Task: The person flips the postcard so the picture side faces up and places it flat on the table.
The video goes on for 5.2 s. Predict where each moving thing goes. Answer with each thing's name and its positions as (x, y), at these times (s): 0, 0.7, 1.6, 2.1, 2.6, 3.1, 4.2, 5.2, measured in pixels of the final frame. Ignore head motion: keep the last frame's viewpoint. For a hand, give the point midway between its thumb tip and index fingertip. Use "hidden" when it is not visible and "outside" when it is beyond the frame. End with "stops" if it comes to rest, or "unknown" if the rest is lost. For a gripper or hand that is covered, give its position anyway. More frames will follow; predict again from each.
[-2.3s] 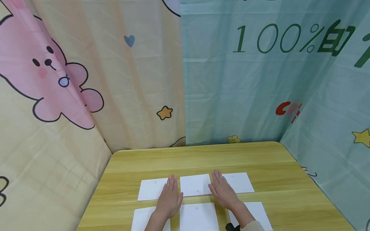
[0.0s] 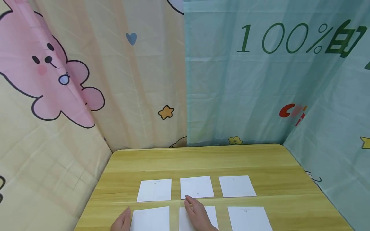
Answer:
left hand: (125, 211) (127, 213) (129, 213) (131, 212) (132, 212) (131, 212) (131, 216) (134, 216)
right hand: (184, 200) (174, 205) (169, 209) (170, 211) (167, 211) (167, 206) stops

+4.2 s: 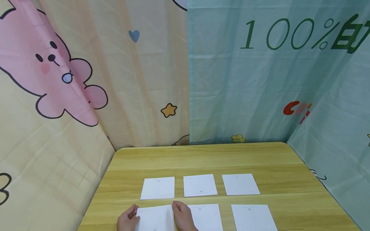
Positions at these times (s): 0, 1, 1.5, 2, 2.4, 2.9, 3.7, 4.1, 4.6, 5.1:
left hand: (134, 214) (138, 214) (135, 214) (133, 213) (132, 213) (131, 216) (131, 217) (132, 218) (131, 221) (129, 221)
right hand: (170, 204) (172, 204) (170, 209) (168, 208) (169, 209) (169, 211) (170, 214) stops

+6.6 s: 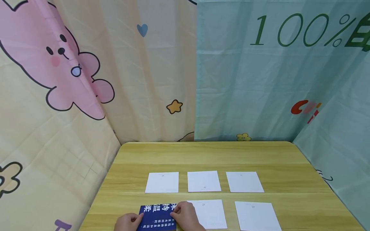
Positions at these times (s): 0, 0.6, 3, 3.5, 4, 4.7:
right hand: (170, 217) (170, 216) (170, 216) (170, 216) (170, 216) (180, 212)

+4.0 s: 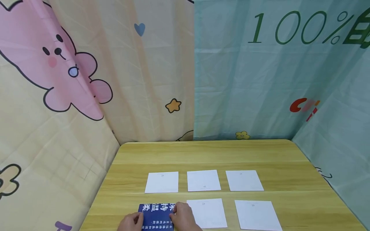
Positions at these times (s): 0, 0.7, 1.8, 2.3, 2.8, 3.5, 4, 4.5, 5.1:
left hand: (141, 218) (162, 210) (182, 211) (184, 212) (186, 213) stops
right hand: (170, 216) (179, 212) (220, 203) (221, 205) stops

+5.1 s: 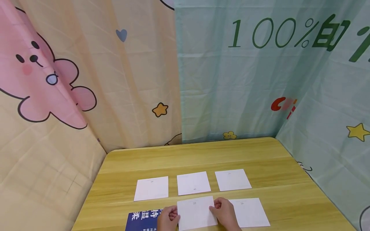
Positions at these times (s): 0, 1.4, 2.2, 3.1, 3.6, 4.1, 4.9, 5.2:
blue and white postcard with four thin Chinese characters: (197, 213) (195, 209) (196, 212) (197, 219) (198, 221) (198, 217) stops
left hand: (178, 215) (174, 209) (175, 214) (176, 222) (177, 225) (179, 222) stops
right hand: (211, 208) (210, 200) (214, 204) (216, 214) (216, 216) (214, 211) stops

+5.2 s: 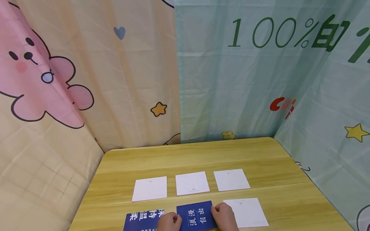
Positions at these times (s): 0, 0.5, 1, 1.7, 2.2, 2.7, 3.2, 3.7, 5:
left hand: (178, 223) (178, 223) (178, 224) (178, 224) (179, 222) (195, 211) (209, 212) (216, 213) (225, 213)
right hand: (211, 213) (211, 214) (211, 214) (211, 214) (211, 214) (215, 210) (229, 205) (249, 202) (260, 204)

